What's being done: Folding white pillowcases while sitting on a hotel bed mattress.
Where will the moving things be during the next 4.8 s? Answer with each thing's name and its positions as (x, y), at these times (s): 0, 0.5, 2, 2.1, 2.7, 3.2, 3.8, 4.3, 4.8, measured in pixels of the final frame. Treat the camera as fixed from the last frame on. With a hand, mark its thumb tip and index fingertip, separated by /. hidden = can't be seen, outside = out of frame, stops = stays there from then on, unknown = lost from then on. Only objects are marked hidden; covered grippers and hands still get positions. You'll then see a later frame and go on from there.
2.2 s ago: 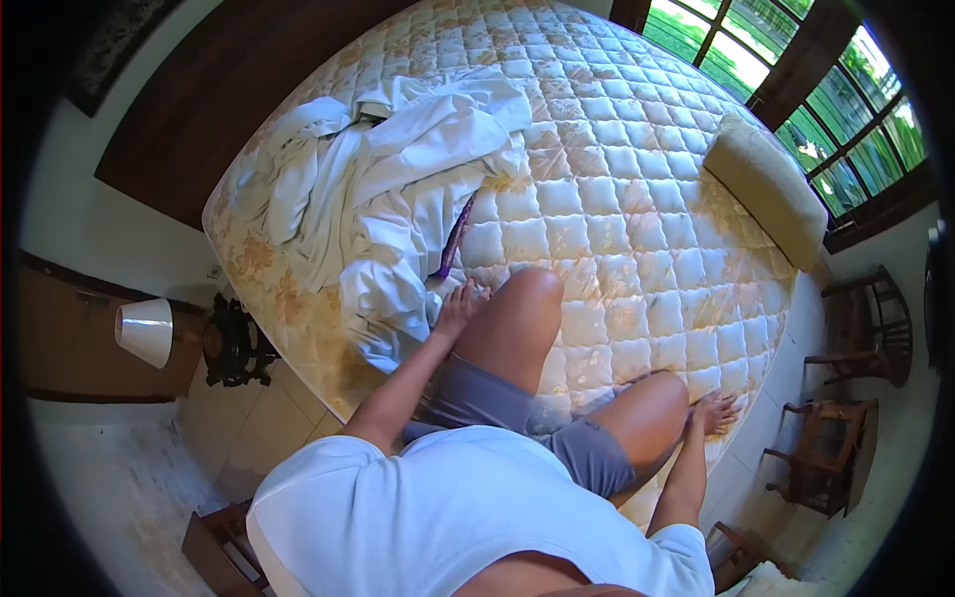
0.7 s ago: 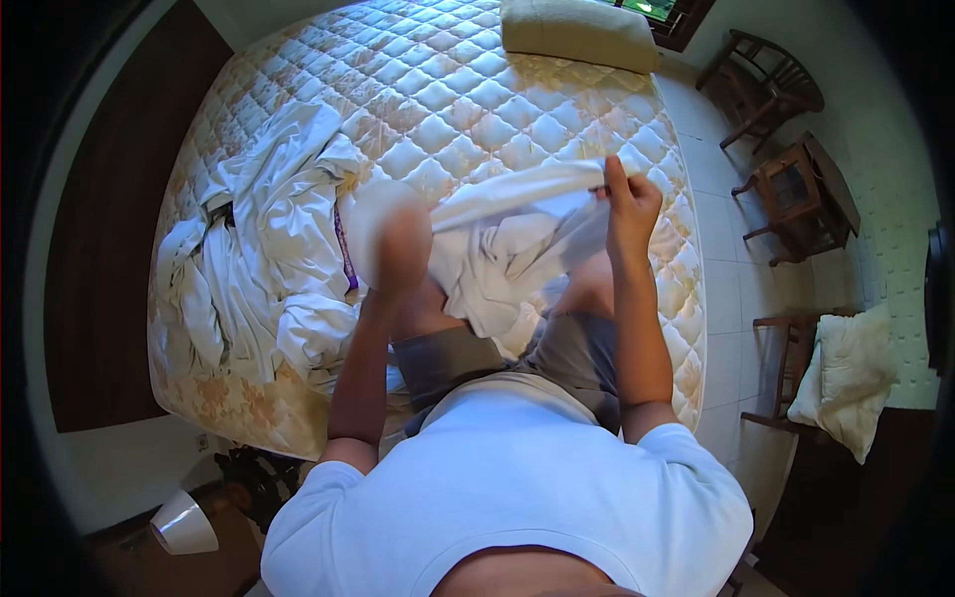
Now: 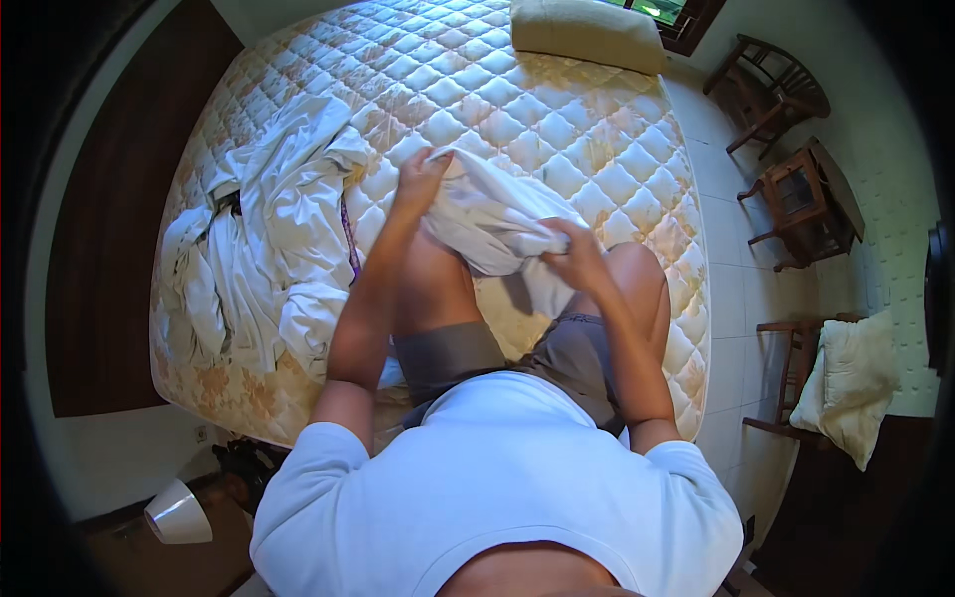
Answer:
white pillowcase: (500, 221) (556, 213) (599, 95) (562, 163) (526, 223) (465, 206) (505, 204) (536, 232) (514, 194)
left hand: (455, 154)/(450, 151) (356, 170)/(364, 168) (462, 107)/(459, 78) (457, 169)/(470, 138) (460, 259)/(452, 249) (371, 224)/(358, 212) (384, 248)/(361, 230) (401, 285)/(375, 259) (385, 236)/(363, 219)
right hand: (539, 251)/(540, 222) (744, 234)/(751, 237) (768, 133)/(756, 113) (682, 196)/(685, 184) (606, 265)/(611, 256) (543, 209)/(537, 192) (578, 168)/(580, 159) (574, 191)/(585, 171) (575, 159)/(584, 150)

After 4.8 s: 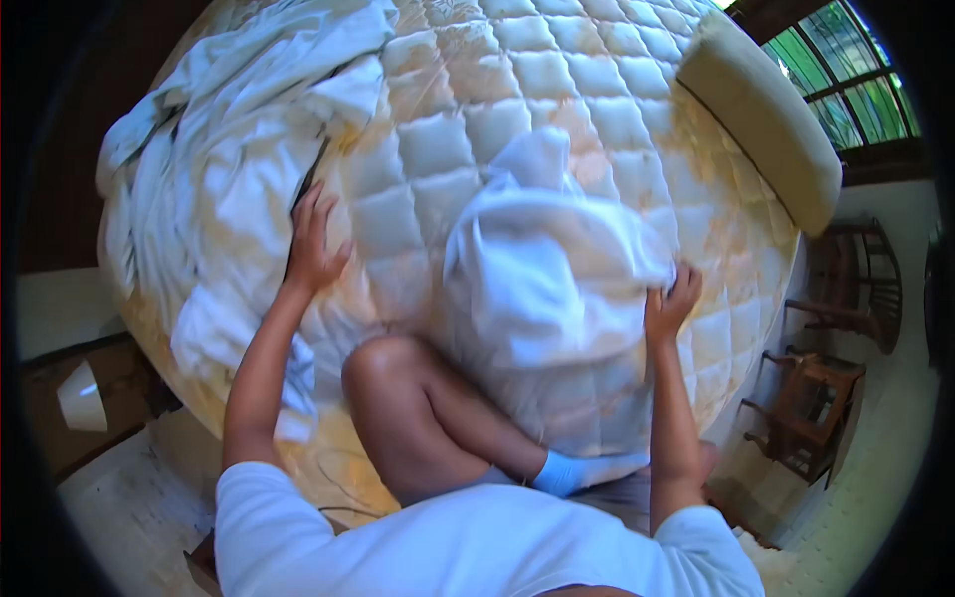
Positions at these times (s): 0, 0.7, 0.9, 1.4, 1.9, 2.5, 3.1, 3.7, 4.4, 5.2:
white pillowcase: (549, 261) (610, 397) (616, 435) (709, 482) (602, 395) (620, 427) (619, 427) (600, 427) (597, 427) (631, 371)
left hand: (350, 239)/(332, 200) (508, 311)/(506, 299) (476, 435)/(474, 428) (546, 496)/(519, 484) (512, 444)/(509, 435) (468, 408)/(458, 399) (505, 427)/(502, 405) (499, 429)/(493, 409) (508, 423)/(507, 404) (541, 348)/(540, 305)
right hand: (651, 276)/(669, 267) (679, 470)/(696, 458) (682, 478)/(688, 467) (814, 442)/(833, 431) (650, 462)/(654, 461) (695, 464)/(705, 458) (683, 453)/(688, 451) (667, 442)/(673, 429) (664, 442)/(670, 429) (703, 369)/(731, 353)

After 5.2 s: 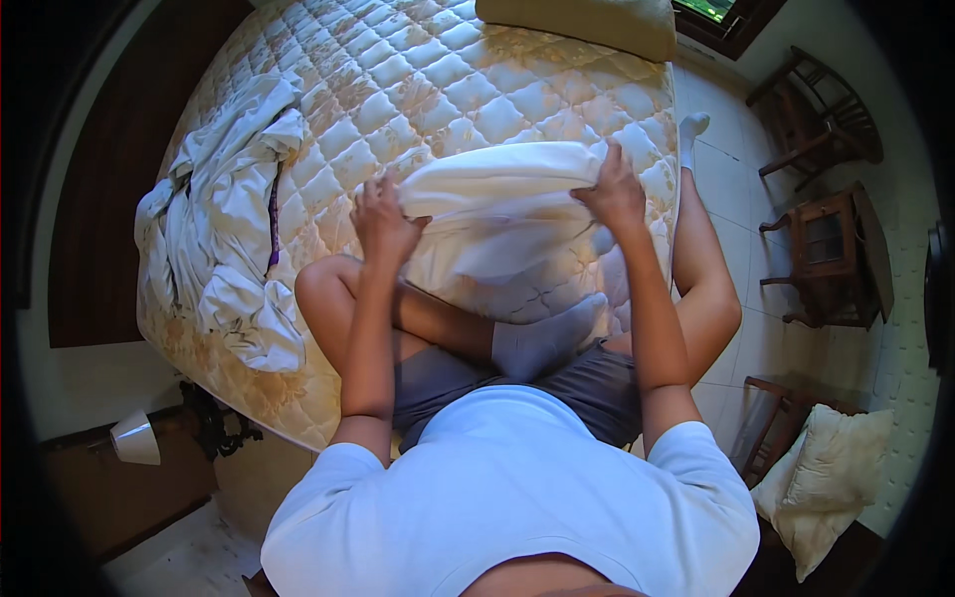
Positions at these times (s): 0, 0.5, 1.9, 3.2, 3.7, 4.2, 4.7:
white pillowcase: (500, 201) (497, 237) (476, 245) (539, 95) (537, 50) (500, 191) (500, 194)
left hand: (424, 213)/(402, 179) (473, 259)/(468, 220) (300, 284)/(292, 273) unknown
right hand: (576, 179)/(593, 154) (516, 272)/(523, 243) (552, 207)/(562, 210) unknown

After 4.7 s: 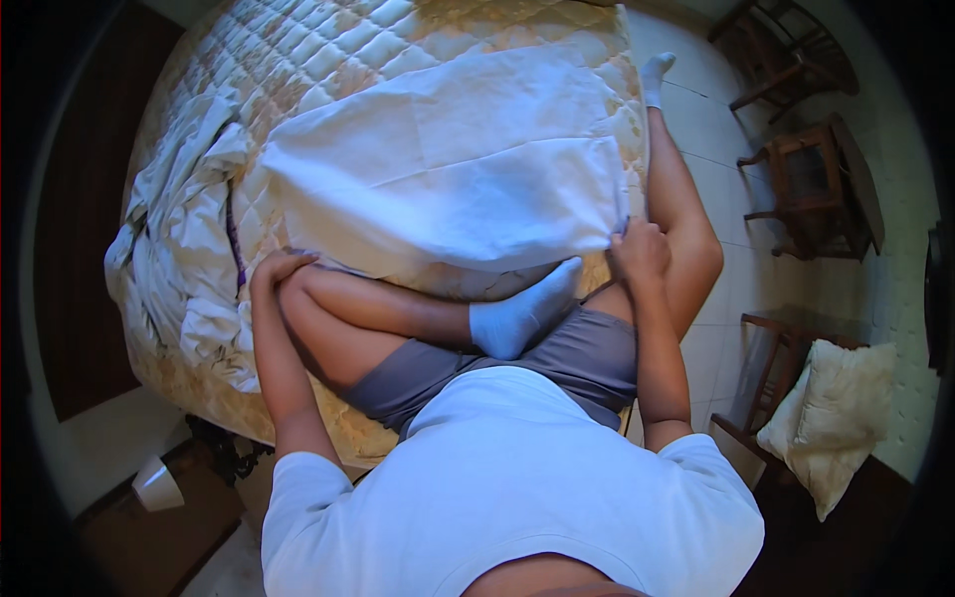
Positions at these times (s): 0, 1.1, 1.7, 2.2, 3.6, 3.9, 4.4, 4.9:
white pillowcase: (455, 167) (430, 202) (425, 196) (365, 421) (498, 84) (522, 73) (455, 121) (463, 126)
left hand: (315, 257)/(301, 262) (204, 290)/(207, 284) (193, 291)/(193, 285) (112, 343)/(94, 310) (476, 318)/(505, 266) (529, 278)/(550, 216) (180, 197)/(157, 189) (238, 45)/(235, 48)
right hand: (616, 230)/(633, 233) (646, 280)/(642, 270) (608, 267)/(607, 265) (887, 321)/(896, 332) unknown

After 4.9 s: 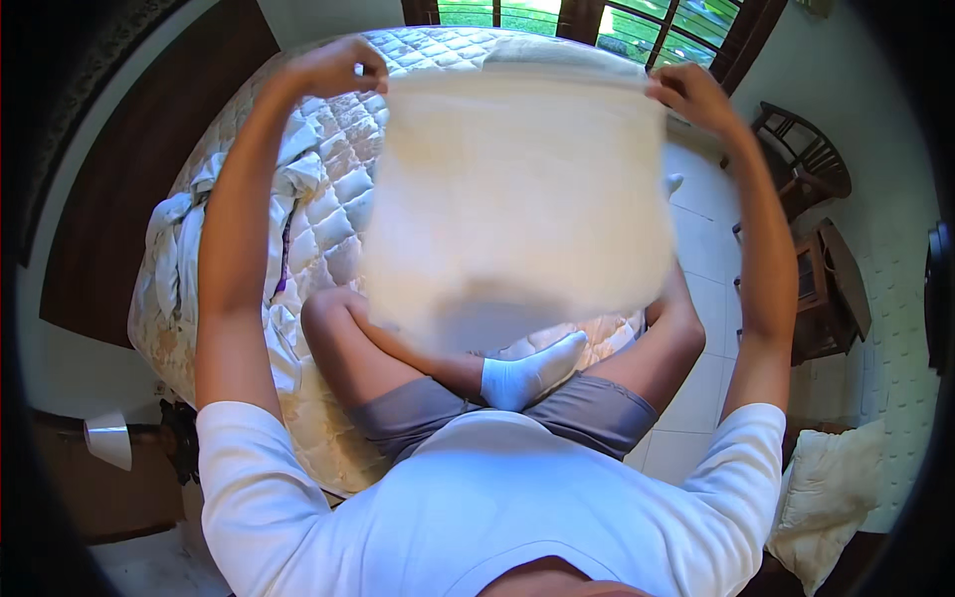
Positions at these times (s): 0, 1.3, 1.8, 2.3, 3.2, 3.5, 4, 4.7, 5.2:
white pillowcase: (519, 201) (515, 233) (516, 225) (516, 225) (515, 225) (517, 233) (511, 247) stops
left hand: (383, 86)/(377, 87) (426, 278)/(424, 275) (445, 218)/(445, 222) (441, 239)/(431, 242) (447, 281)/(451, 242) (434, 274)/(438, 248) (455, 247)/(440, 240) (458, 258)/(447, 253) (458, 257)/(445, 254)
right hand: (648, 87)/(655, 86) (601, 288)/(604, 285) (589, 221)/(596, 230) (583, 228)/(601, 224) (559, 285)/(569, 249) (573, 289)/(572, 266) (478, 208)/(462, 192) (467, 179)/(476, 180) (465, 168)/(482, 172)

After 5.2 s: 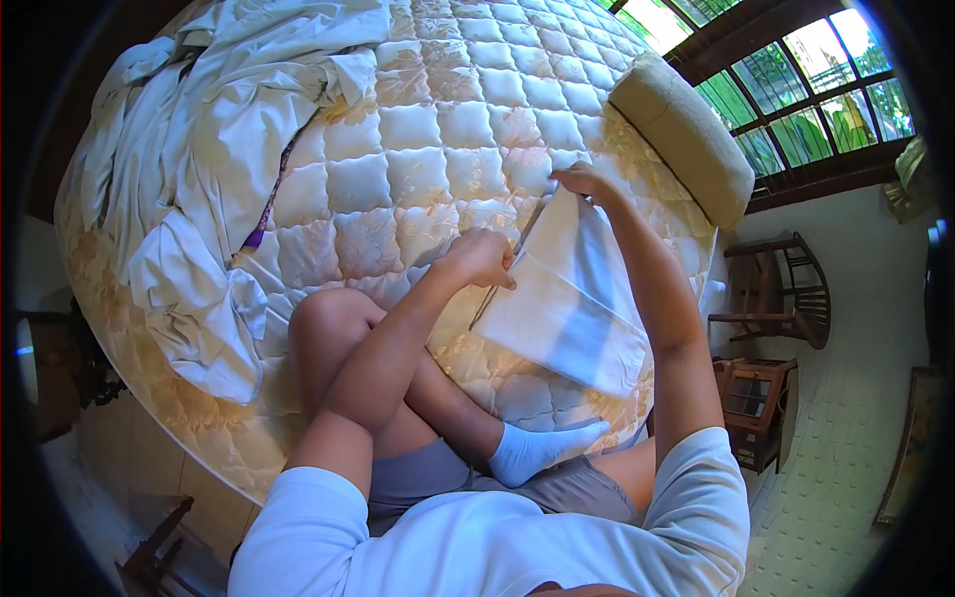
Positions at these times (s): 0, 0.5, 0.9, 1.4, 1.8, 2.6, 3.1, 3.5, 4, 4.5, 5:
white pillowcase: (567, 291) (567, 289) (554, 284) (559, 283) (574, 322) stops
left hand: (510, 288)/(494, 276) (539, 230)/(522, 212) (549, 170)/(543, 169) (551, 190)/(550, 175) (497, 284)/(507, 281) (481, 311)/(483, 312) (483, 327)/(486, 318) (549, 325)/(569, 288) (516, 288)/(504, 236) (588, 351)/(573, 294) (554, 404)/(556, 354)
right hand: (549, 171)/(561, 184) (590, 290)/(617, 264) (631, 274)/(654, 271) (647, 277)/(655, 264) (635, 364)/(634, 361) (622, 379)/(620, 377) (611, 387)/(615, 379) (544, 320)/(570, 285) (601, 345)/(641, 326) (606, 352)/(647, 338) (612, 358)/(623, 340)

